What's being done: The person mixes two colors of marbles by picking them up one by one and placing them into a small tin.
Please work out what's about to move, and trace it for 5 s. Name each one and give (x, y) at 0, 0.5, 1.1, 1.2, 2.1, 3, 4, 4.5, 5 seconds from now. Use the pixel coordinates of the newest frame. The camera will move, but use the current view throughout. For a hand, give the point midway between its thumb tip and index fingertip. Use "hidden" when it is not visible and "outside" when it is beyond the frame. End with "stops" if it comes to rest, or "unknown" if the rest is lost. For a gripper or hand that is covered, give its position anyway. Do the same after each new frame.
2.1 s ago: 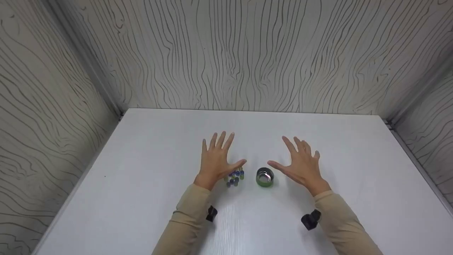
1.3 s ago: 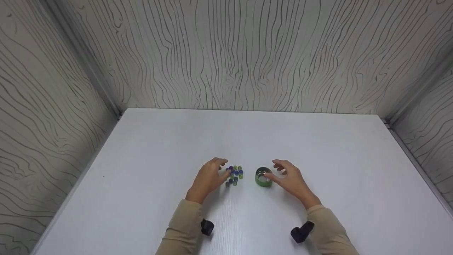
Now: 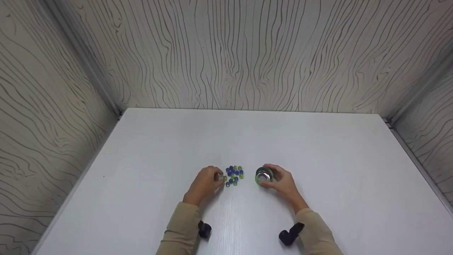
yellow-green glass marble: (225, 178) (225, 179) (224, 178) (224, 178) (213, 188) (215, 186) stops
dark green glass marble: (227, 185) (227, 185) (229, 187) (229, 188) (219, 190) (219, 190) hidden hidden hidden
left hand: (228, 184) (230, 184) (230, 183) (230, 183) (218, 194) (221, 193) stops

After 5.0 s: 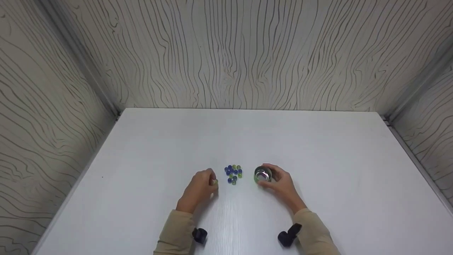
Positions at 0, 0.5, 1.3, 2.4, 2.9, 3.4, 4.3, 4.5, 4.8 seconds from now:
yellow-green glass marble: (214, 182) (219, 177) (230, 172) (244, 171) (247, 172) (249, 174) (253, 174) (253, 174) hidden
left hand: (220, 189) (224, 185) (234, 179) (249, 178) (252, 179) (254, 179) (258, 180) stops

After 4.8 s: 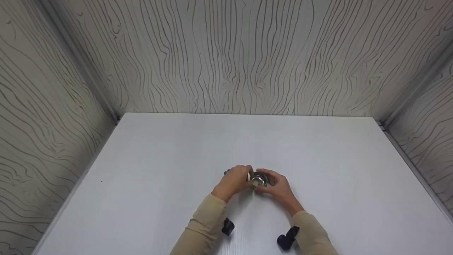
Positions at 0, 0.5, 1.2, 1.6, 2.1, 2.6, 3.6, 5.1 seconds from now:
left hand: (258, 185) (254, 184) (247, 183) (244, 184) (239, 183) (234, 184) (225, 188) (217, 201)

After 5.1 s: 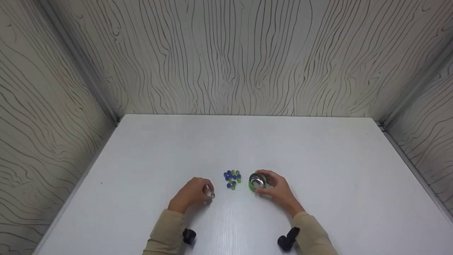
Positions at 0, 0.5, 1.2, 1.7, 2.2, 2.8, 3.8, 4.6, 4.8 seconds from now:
dark green glass marble: (212, 196) (213, 195) (213, 195) (215, 192) (219, 189) (222, 188) (228, 187) (234, 185) (236, 185)
left hand: (217, 202) (217, 202) (217, 201) (220, 200) (224, 197) (227, 195) (232, 194) (239, 193) (241, 193)

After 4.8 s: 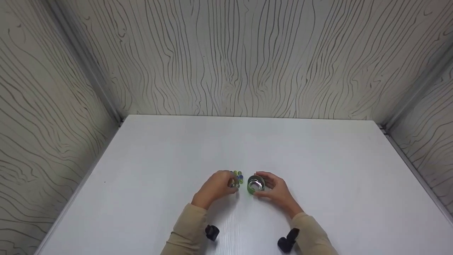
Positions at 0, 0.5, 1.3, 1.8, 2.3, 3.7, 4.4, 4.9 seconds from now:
dark green glass marble: (238, 186) (241, 184) (247, 182) (248, 182) (249, 183) (249, 182) hidden hidden
left hand: (243, 194) (246, 191) (253, 189) (253, 188) (255, 189) (253, 188) (245, 185) (238, 178)

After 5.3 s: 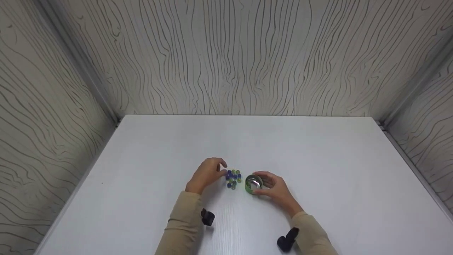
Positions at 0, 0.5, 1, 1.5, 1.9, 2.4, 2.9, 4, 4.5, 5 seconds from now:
blue glass marble: hidden (225, 174) (226, 173) (226, 173) (226, 174) (224, 174) (225, 174) (226, 171) (231, 171) (237, 172)
left hand: (232, 176) (229, 177) (231, 178) (231, 179) (231, 179) (230, 179) (230, 180) (231, 179) (236, 179) (242, 181)

